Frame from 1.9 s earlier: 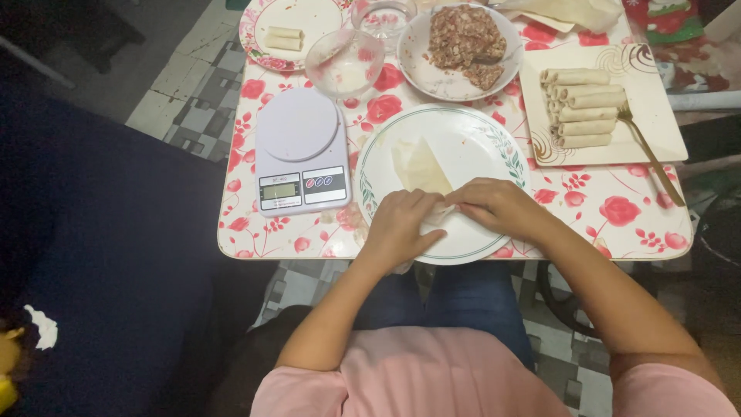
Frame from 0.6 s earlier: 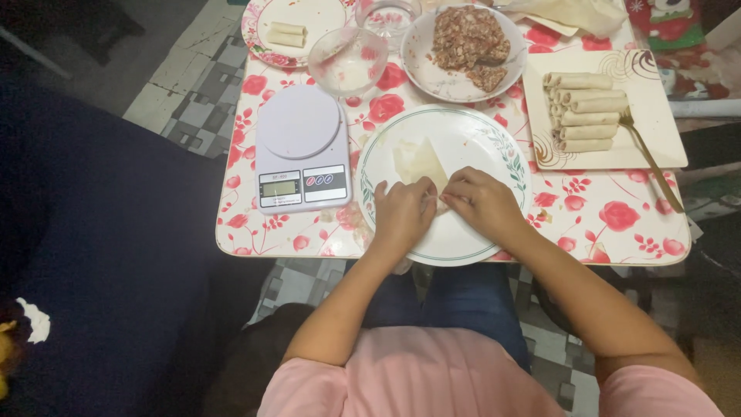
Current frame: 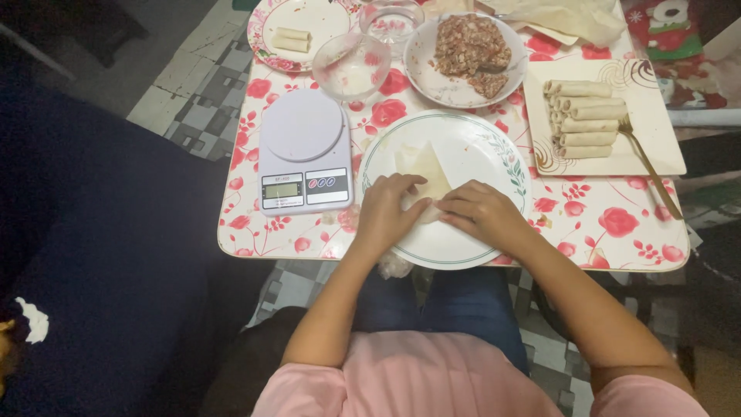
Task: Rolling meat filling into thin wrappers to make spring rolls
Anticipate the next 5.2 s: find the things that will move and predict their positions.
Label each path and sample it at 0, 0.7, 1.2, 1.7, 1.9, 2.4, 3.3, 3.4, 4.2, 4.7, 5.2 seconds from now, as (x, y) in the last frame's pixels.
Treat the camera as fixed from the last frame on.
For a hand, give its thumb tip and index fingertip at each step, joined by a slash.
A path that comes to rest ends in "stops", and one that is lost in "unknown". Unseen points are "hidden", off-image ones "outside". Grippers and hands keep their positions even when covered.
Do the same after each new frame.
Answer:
spring roll in a thin pale wrapper: (427, 195) (427, 194) (427, 193) (426, 192) (426, 192) (426, 189) (427, 187) (427, 186) (427, 183) (426, 180) (424, 177)
left hand: (426, 205)/(424, 187) (423, 219)/(424, 214) (428, 216)/(429, 208) (431, 220)/(432, 203) (431, 214)/(431, 211) (428, 209)/(428, 204) (429, 207)/(427, 204) (429, 209)/(428, 205) (426, 204)/(427, 202) (427, 196)/(424, 195) (423, 196)/(421, 194)
right hand: (440, 217)/(439, 208) (441, 217)/(437, 208) (440, 214)/(436, 206) (439, 212)/(439, 209) (439, 211)/(437, 207) (439, 213)/(438, 208) (440, 209)/(437, 204) (440, 208)/(437, 204) (436, 203)/(434, 197) (434, 201)/(434, 197) (433, 201)/(430, 191)

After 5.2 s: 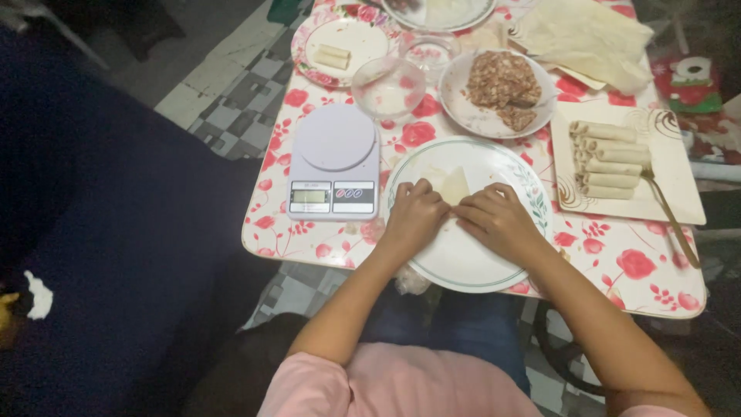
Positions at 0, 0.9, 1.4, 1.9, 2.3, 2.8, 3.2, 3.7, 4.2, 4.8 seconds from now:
spring roll in a thin pale wrapper: (452, 196) (450, 193) (448, 192) (449, 188) (446, 184) (448, 179) (461, 210) (467, 205) (464, 202) (485, 211)
left hand: (448, 214)/(446, 212) (442, 209)/(444, 206) (440, 204)/(441, 202) (439, 196)/(441, 192) (440, 192)/(438, 188) (437, 188)/(438, 183) (449, 209)/(451, 207) (455, 207)/(454, 204) (458, 205)/(457, 197) (472, 220)/(483, 200)
right hand: (458, 220)/(456, 210) (460, 209)/(456, 205) (459, 203)/(455, 192) (458, 194)/(455, 190) (457, 190)/(455, 185) (457, 185)/(451, 173) (471, 212)/(473, 208) (474, 209)/(469, 195) (474, 210)/(468, 197) (488, 227)/(490, 188)

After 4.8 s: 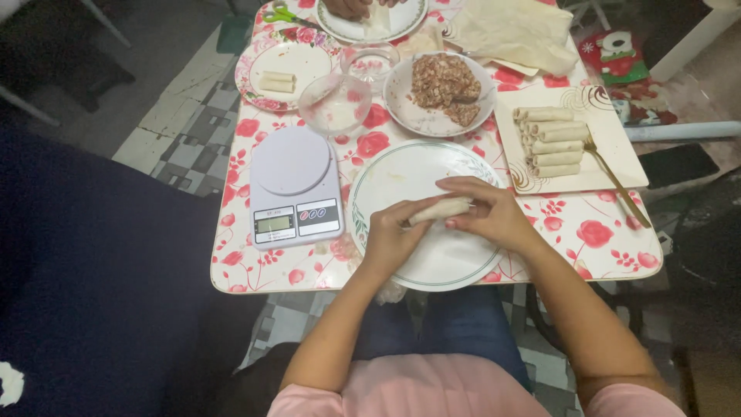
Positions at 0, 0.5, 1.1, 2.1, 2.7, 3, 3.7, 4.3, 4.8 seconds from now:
spring roll in a thin pale wrapper: (441, 210) (447, 211) (461, 214) (452, 235) (459, 223) (458, 221) (457, 226) (440, 228) (437, 227)
left hand: (431, 220)/(436, 200) (430, 220)/(431, 207) (445, 227)/(451, 219) (439, 244)/(441, 216) (435, 225)/(428, 218) (425, 229)/(429, 223) (431, 233)/(431, 225) (422, 230)/(417, 225) (414, 234)/(419, 223)
right hand: (447, 224)/(442, 186) (455, 221)/(453, 203) (459, 222)/(456, 198) (452, 241)/(449, 230) (450, 232)/(449, 218) (450, 228)/(448, 214) (447, 235)/(446, 221) (440, 234)/(436, 225) (440, 233)/(435, 223)

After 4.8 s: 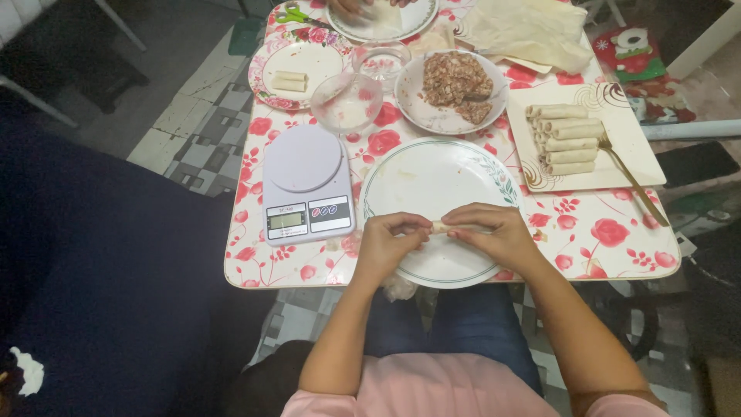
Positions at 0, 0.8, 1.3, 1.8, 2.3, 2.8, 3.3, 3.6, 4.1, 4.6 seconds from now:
spring roll in a thin pale wrapper: (449, 228) (451, 234) (451, 233) (457, 225) (457, 226) (441, 239) (431, 230) stops
left hand: (425, 236)/(430, 224) (434, 242)/(434, 231) (436, 237)/(432, 226) (441, 236)/(441, 229) (439, 237)/(435, 230) (434, 232)/(423, 233) (430, 235)/(425, 219) (443, 244)/(434, 217) (429, 230)/(433, 224) (443, 240)/(438, 227)
right hand: (452, 234)/(447, 225) (448, 241)/(440, 223) (437, 238)/(435, 228) (444, 232)/(447, 219) (444, 238)/(443, 215) (447, 252)/(436, 225) (455, 243)/(445, 221) (452, 239)/(446, 214) stops

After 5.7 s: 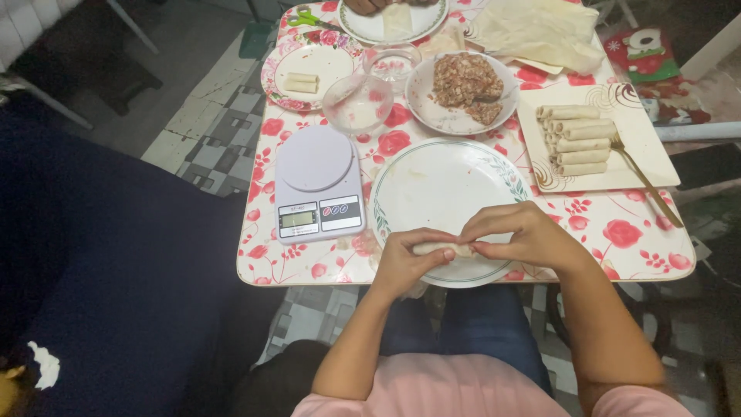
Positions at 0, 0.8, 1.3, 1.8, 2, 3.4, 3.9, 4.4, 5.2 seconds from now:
spring roll in a thin pale wrapper: (443, 249) (447, 241) (457, 243) (520, 217) (534, 213) hidden hidden hidden hidden
left hand: (455, 253)/(454, 238) (468, 250)/(462, 229) (478, 253)/(474, 235) (545, 226)/(540, 208) (554, 222)/(547, 204) unknown
right hand: (469, 245)/(460, 246) (480, 234)/(473, 233) (484, 239)/(482, 234) (561, 210)/(551, 204) (576, 218)/(569, 207) (619, 130)/(657, 94) (575, 373)/(575, 356) (567, 337)/(546, 342) outside/(732, 172)

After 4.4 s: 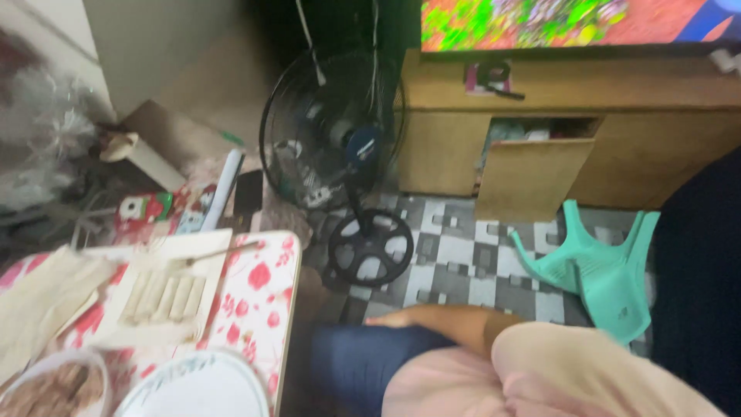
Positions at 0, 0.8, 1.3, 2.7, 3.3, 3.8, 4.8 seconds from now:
pale yellow plastic cover sheet: (49, 303) (49, 303) (38, 287) outside (96, 286) (102, 289) (102, 289)
thin round translucent wrapper: hidden hidden hidden hidden (0, 332) outside outside
left hand: (118, 379)/(66, 373) outside outside outside outside outside outside
right hand: (363, 328)/(374, 336) (195, 245)/(203, 250) (59, 269)/(77, 255) outside (52, 278)/(54, 289) outside (181, 405)/(147, 393)

